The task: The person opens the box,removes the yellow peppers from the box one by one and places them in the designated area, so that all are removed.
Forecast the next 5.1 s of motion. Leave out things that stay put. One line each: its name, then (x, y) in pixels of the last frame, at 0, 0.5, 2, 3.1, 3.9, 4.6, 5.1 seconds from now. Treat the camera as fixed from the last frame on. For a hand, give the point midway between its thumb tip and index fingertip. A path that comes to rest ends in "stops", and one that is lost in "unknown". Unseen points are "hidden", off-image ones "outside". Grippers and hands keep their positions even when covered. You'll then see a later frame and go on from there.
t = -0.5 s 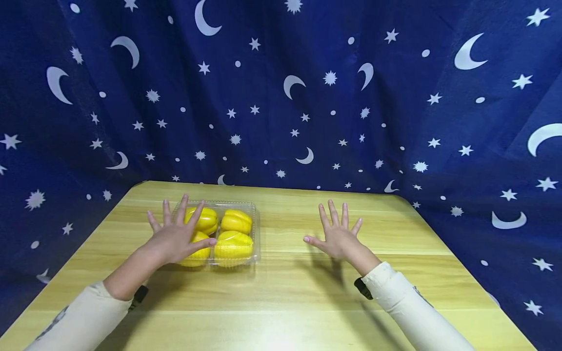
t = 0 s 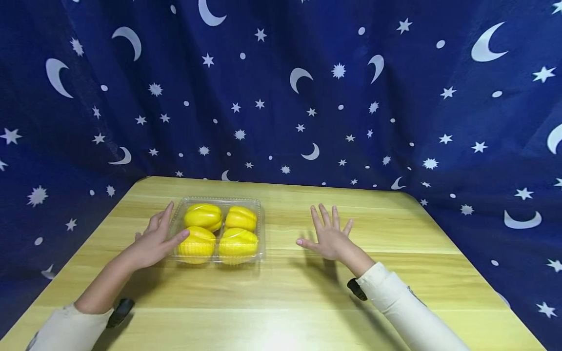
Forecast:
left hand: (182, 217) (174, 222) stops
right hand: (312, 225) (289, 233) (265, 246) (263, 242) (265, 239) (263, 246) (261, 252)

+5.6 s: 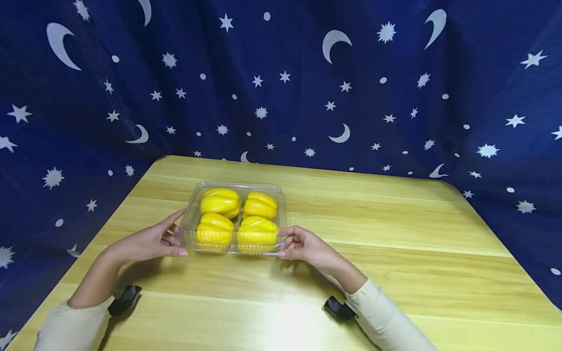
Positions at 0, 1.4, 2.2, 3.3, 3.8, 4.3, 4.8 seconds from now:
left hand: (187, 229) (190, 234) (191, 232) (185, 244) (183, 248) (186, 242) (188, 239)

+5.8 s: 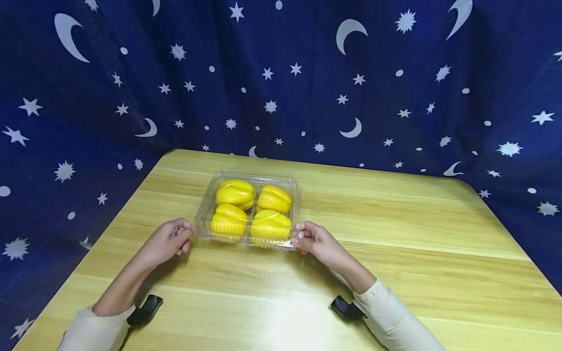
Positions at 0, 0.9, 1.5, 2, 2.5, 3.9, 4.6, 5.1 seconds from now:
left hand: (196, 235) (197, 237) (194, 238) (199, 232) (201, 238) (200, 241) (204, 230) (205, 230)

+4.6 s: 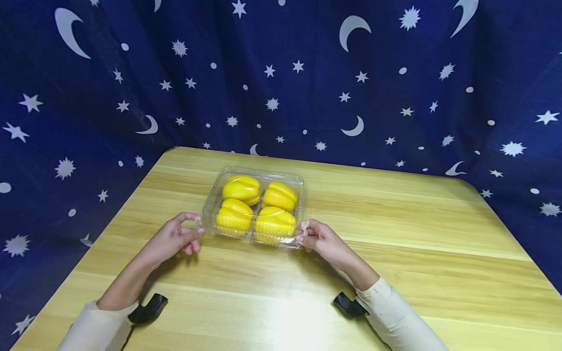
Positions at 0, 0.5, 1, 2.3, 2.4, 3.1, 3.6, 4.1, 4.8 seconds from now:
right hand: (302, 238) (302, 239) (301, 241) (302, 244) (303, 243) (311, 220) (312, 207) (315, 189) (313, 170)

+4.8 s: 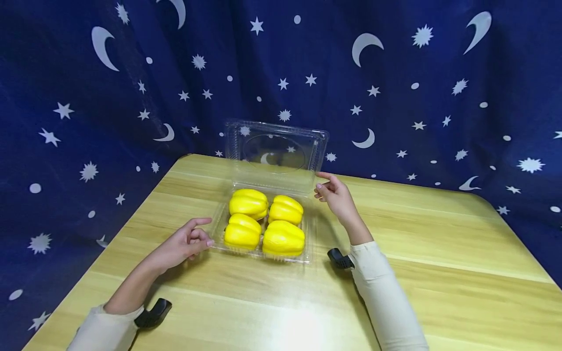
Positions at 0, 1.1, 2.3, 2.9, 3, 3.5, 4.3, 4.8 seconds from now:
right hand: (323, 180) (322, 172) (319, 181) (319, 183) (319, 184) (307, 192) (293, 205) (293, 207)

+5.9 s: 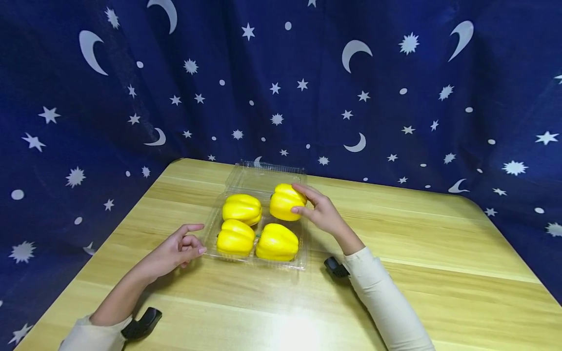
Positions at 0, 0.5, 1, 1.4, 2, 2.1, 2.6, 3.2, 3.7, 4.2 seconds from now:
yellow bell pepper: (287, 202) (311, 198) (327, 203) (333, 208) (334, 211) stops
right hand: (299, 198) (323, 193) (340, 199) (345, 203) (344, 208) (343, 209) (343, 211) (348, 211) stops

